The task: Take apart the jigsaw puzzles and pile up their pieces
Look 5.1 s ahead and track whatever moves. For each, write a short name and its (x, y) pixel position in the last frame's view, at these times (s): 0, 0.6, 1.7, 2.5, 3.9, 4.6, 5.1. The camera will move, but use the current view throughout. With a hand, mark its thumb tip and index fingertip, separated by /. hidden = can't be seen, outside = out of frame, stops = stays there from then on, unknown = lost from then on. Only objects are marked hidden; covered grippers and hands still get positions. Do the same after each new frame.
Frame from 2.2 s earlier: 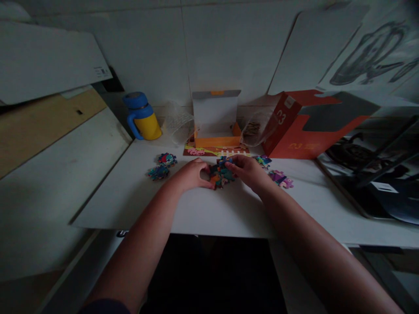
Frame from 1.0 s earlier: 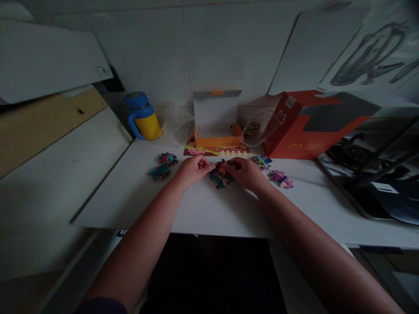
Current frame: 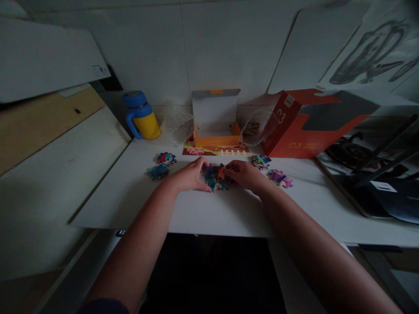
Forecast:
stack of teal and orange puzzle pieces: (219, 175) (218, 172) (221, 173) (219, 172) (224, 165) (228, 166) (221, 165)
left hand: (210, 190)/(209, 168) (212, 170)/(213, 163) (213, 194)/(213, 177) (214, 173)/(210, 167) (218, 171)/(217, 161) (225, 190)/(221, 179) (212, 169)/(213, 162)
right hand: (223, 170)/(225, 173) (220, 170)/(221, 167) (225, 169)/(227, 169) (219, 169)/(221, 170) (226, 164)/(227, 163) (230, 163)/(233, 161) (225, 165)/(227, 162)

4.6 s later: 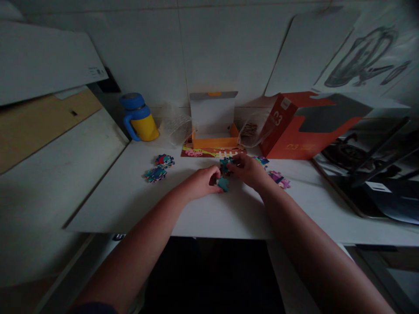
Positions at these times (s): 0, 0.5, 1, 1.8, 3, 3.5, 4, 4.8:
stack of teal and orange puzzle pieces: (227, 167) (219, 167) (222, 168) (230, 166) (272, 178) (271, 178) (262, 180) (232, 181)
left hand: (223, 192)/(219, 181) (211, 171)/(211, 164) (213, 169)/(215, 162) (217, 172)/(214, 163) (214, 174)/(214, 174) (214, 175)/(213, 174) (216, 174)/(215, 173) (230, 173)/(236, 168)
right hand: (228, 165)/(232, 163) (223, 167)/(225, 164) (222, 172)/(223, 165) (231, 166)/(233, 162) (268, 176)/(278, 187) (270, 178)/(275, 183) (260, 183)/(262, 170) (226, 185)/(228, 175)

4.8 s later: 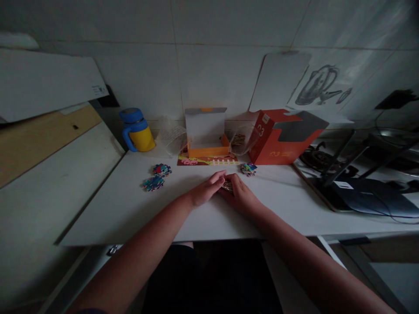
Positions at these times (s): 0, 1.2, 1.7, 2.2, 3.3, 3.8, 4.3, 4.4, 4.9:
stack of teal and orange puzzle pieces: (227, 186) (220, 170) (216, 175) (211, 179) (215, 181) (214, 182) (214, 182) (214, 182) (217, 171)
pile of red and teal puzzle pieces: (162, 169) (179, 172) (212, 183) hidden hidden hidden hidden hidden hidden
pile of blue puzzle pieces: (154, 183) (154, 183) (154, 183) (154, 183) (154, 183) (156, 182) (158, 181) (164, 178) (209, 175)
left hand: (224, 178)/(229, 174) (185, 176)/(181, 170) (217, 194)/(214, 165) (210, 191)/(211, 174) (168, 179)/(157, 165) unknown
right hand: (221, 190)/(222, 181) (213, 173)/(217, 168) (210, 175)/(214, 174) (209, 177)/(215, 180) (207, 184)/(213, 176) (208, 185)/(213, 176) (208, 185)/(213, 176) (207, 186)/(213, 175) (212, 174)/(216, 165)

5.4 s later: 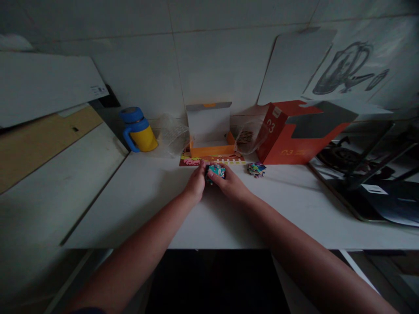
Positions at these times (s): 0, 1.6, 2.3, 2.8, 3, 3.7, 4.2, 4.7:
stack of teal and orange puzzle pieces: (216, 174) (293, 147) (248, 160) (226, 169) (224, 169) (221, 172) (220, 174) (223, 177)
pile of green and purple puzzle pieces: (255, 169) (250, 181) (226, 174) (217, 171) hidden hidden hidden hidden
left hand: (202, 159)/(215, 165) (250, 191)/(249, 181) (232, 185)/(229, 176) (226, 179)/(226, 165) (221, 174)/(225, 162) (217, 158)/(224, 160) (206, 151)/(208, 150) (173, 147)/(169, 139)
right hand: (209, 173)/(211, 166) (291, 137)/(282, 143) (240, 161)/(235, 156) (225, 171)/(224, 162) (223, 175)/(224, 161) (215, 190)/(222, 159) (214, 189)/(220, 161) (221, 190)/(219, 165)

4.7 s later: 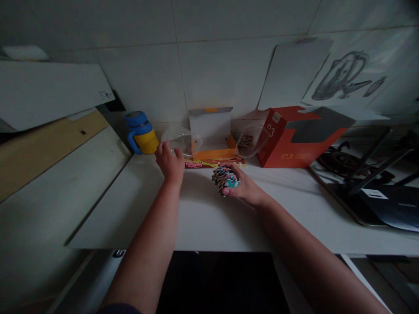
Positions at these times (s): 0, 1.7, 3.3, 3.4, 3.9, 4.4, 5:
stack of teal and orange puzzle pieces: (225, 180) (181, 155) hidden (146, 166) stops
clear plastic bag: (178, 143) (184, 156) hidden (146, 166) stops
left hand: (176, 150)/(172, 142) (206, 164)/(211, 165) unknown
right hand: (223, 193)/(221, 168) (198, 166)/(192, 156) (236, 164)/(235, 165) (238, 163)/(238, 164) (231, 166)/(231, 167) (233, 165)/(231, 165) (234, 165)/(236, 160)

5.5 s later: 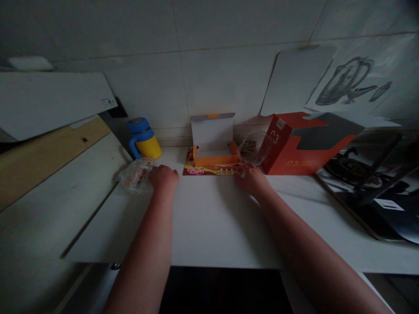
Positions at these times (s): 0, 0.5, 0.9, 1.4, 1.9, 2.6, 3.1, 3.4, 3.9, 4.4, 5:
small orange box with open lid: (214, 144) (214, 144) (214, 144) (214, 148) (213, 170) (212, 174) (214, 148) (207, 143) stops
farm picture puzzle board: (214, 170) (214, 170) (214, 170) (214, 174) (215, 196) (217, 201) (214, 196) stops
left hand: (174, 170)/(165, 170) (190, 169)/(189, 169) (191, 169)/(191, 170) (186, 173)/(187, 174) (182, 201)/(183, 199) (193, 216)/(192, 209) (192, 216)/(193, 211) (191, 216)/(192, 211) (193, 215)/(192, 209) (192, 216)/(192, 211) (193, 221)/(195, 215)
right hand: (237, 173)/(238, 168) (238, 172)/(239, 167) (236, 173)/(235, 170) (238, 181)/(236, 173) (245, 213)/(242, 200) (228, 162)/(234, 170) (231, 146)/(231, 149) (226, 140)/(226, 144) (227, 135)/(226, 138) unknown

